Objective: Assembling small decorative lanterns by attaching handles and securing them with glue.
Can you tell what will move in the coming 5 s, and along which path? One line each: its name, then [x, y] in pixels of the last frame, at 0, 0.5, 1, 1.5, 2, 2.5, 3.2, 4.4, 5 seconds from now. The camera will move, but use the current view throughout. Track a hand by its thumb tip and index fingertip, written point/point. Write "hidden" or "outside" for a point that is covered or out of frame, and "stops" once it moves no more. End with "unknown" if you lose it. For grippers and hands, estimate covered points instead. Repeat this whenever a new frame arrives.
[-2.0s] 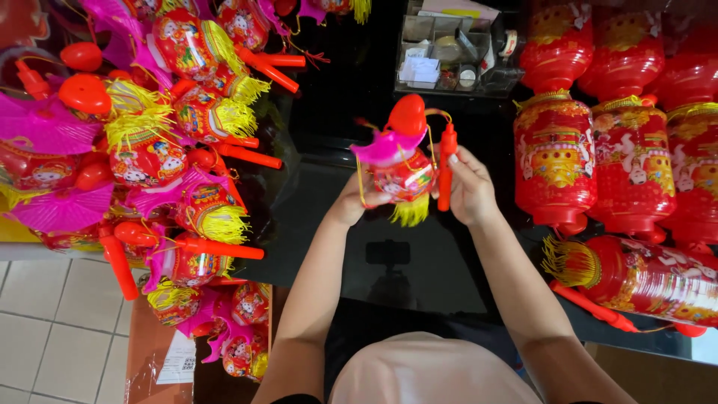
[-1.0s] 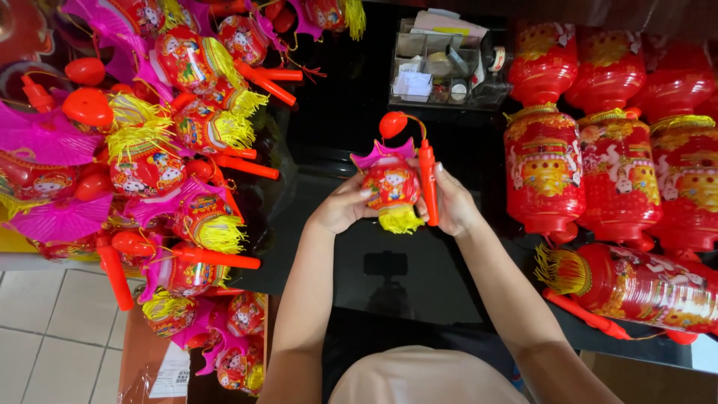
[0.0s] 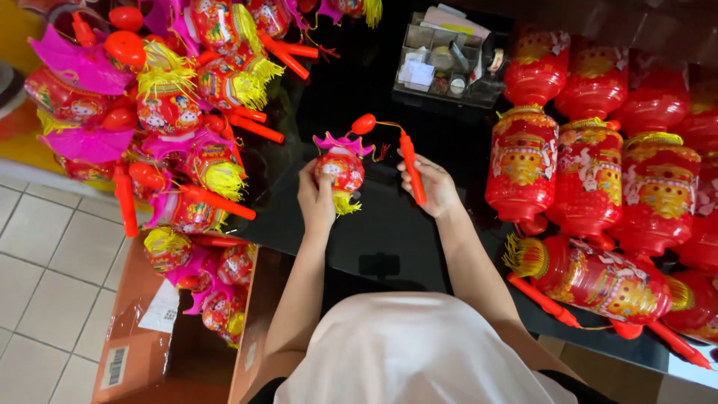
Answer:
small round red lantern with pink roof: [340, 171] [333, 156] stops
red plastic handle tube: [414, 175] [420, 175] [424, 179] [424, 162] [423, 163] [421, 161] [422, 162] [393, 153] [439, 135]
left hand: [329, 174]/[319, 162] [415, 220]/[399, 190] [415, 157]/[423, 149] [404, 141]/[410, 130] [403, 142]/[409, 133] [400, 142]/[404, 134] [396, 140]/[401, 131] [384, 130]/[397, 128] [394, 131]/[403, 131]
right hand: [414, 161]/[403, 150] [426, 163]/[414, 150] [429, 173]/[424, 168] [426, 174]/[434, 163] [426, 174]/[436, 169] [423, 171]/[431, 163] [426, 173]/[433, 166] [394, 138]/[399, 123] [459, 112]/[457, 106]

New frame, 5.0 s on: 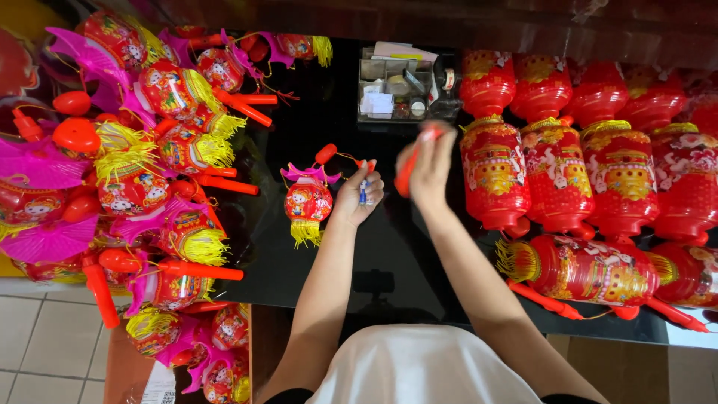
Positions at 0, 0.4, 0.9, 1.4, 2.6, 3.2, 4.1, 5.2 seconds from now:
red plastic handle tube: [412, 163] [367, 189] [372, 185] [388, 168] [388, 191] [388, 191] [384, 188] [391, 190]
blue and white battery: [363, 192] [357, 185] [370, 175] [382, 165] stops
blue and white battery: hidden [364, 184] [367, 179] hidden [388, 158] stops
left hand: [366, 162]/[374, 160] [349, 165]/[354, 161] [349, 164]/[356, 160] [370, 166]/[366, 155] [365, 165]/[369, 158] [367, 167]/[368, 159] [369, 170]/[369, 160] [372, 167]/[375, 161]
right hand: [426, 139]/[422, 132] [356, 198]/[371, 171] [366, 192]/[360, 170] [381, 176]/[382, 148] [390, 203]/[399, 199] [389, 204]/[399, 198] [394, 199]/[396, 211] [394, 194]/[397, 195]

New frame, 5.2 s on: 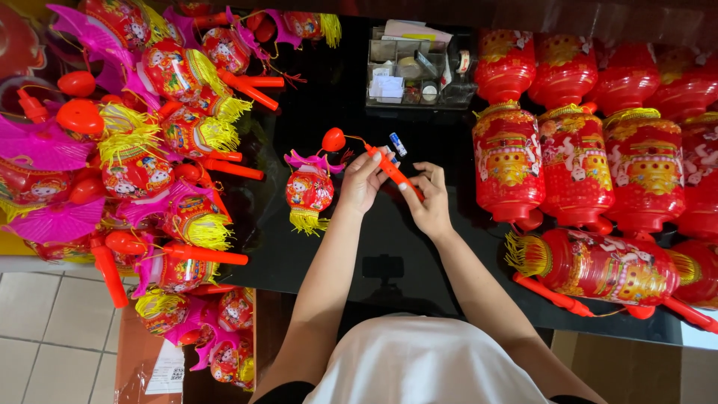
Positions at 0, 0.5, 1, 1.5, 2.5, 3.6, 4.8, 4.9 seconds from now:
small round red lantern with pink roof: [310, 189] [310, 189] [310, 189] [310, 189] [310, 189] [310, 189] [354, 216] [353, 231]
red plastic handle tube: [399, 178] [399, 178] [400, 176] [397, 178] [399, 179] [399, 179] [389, 191] [374, 205]
left hand: [380, 154]/[384, 148] [378, 154]/[381, 146] [377, 154]/[379, 145] [376, 153]/[379, 147] [378, 154]/[379, 148] [380, 155]/[381, 149] [350, 212]/[345, 203] [344, 230]/[344, 218]
right hand: [402, 183]/[405, 183] [403, 183]/[404, 182] [403, 183]/[409, 179] [395, 188]/[404, 188] [393, 188]/[407, 180] [398, 187]/[406, 190] [397, 203]/[388, 207] [384, 218]/[376, 219]

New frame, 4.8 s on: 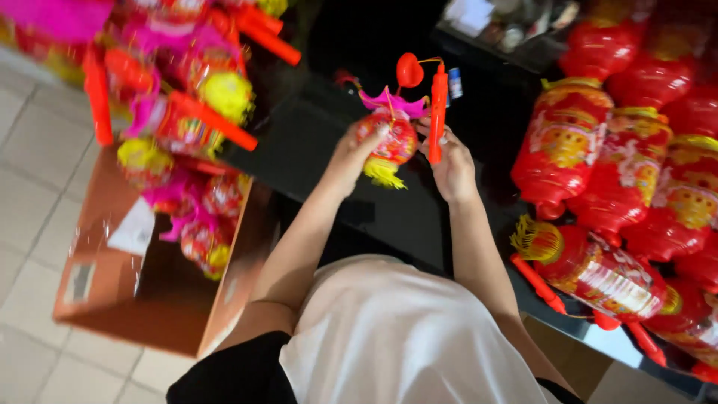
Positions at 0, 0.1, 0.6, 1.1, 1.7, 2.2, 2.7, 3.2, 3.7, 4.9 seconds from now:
small round red lantern with pink roof: [388, 137] [381, 153] [208, 226] stops
red plastic handle tube: [438, 121] [417, 131] [232, 190] [223, 189] stops
blue and white battery: [454, 83] [454, 83] [454, 83] [454, 83] [454, 83] [454, 83] [454, 83] [454, 83] [455, 63] [555, 52]
small round red lantern with pink roof and handle: outside outside outside outside outside outside outside [337, 23] [361, 111] [399, 165]
left hand: [391, 128]/[382, 120] [377, 145]/[376, 136] [228, 226]/[186, 226] [250, 170]/[193, 164] [399, 21]/outside outside outside outside [370, 9]/[371, 8] [410, 38]/[418, 34]
right hand: [439, 139]/[427, 140] [419, 149]/[409, 148] [254, 216]/[251, 209] [272, 177]/[263, 164] [415, 91]/[434, 67] [415, 85]/[437, 59] [415, 85]/[435, 60] [410, 86]/[460, 40] [416, 80]/[434, 46] [437, 78]/[437, 76]

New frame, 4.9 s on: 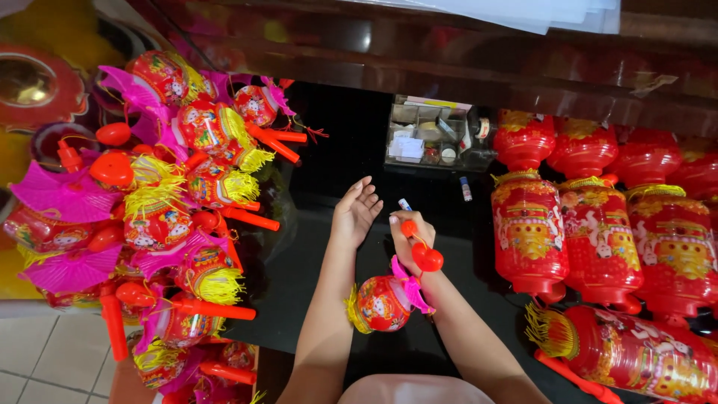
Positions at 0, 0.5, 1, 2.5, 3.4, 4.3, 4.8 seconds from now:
small round red lantern with pink roof and handle: [384, 303] [401, 287] [359, 233] [360, 219] [357, 218] [355, 213] [361, 214]
left hand: [363, 186]/[369, 179] [394, 289]/[432, 236] [345, 204]/[394, 176] [301, 219]/[331, 212] [301, 210]/[324, 211] [345, 185]/[362, 189] [354, 188]/[368, 195]
right hand: [393, 215]/[392, 215] [438, 193]/[437, 195] [424, 208]/[423, 197] [442, 184]/[420, 190] [437, 187]/[418, 202] [434, 197]/[413, 203] [433, 201]/[416, 205]

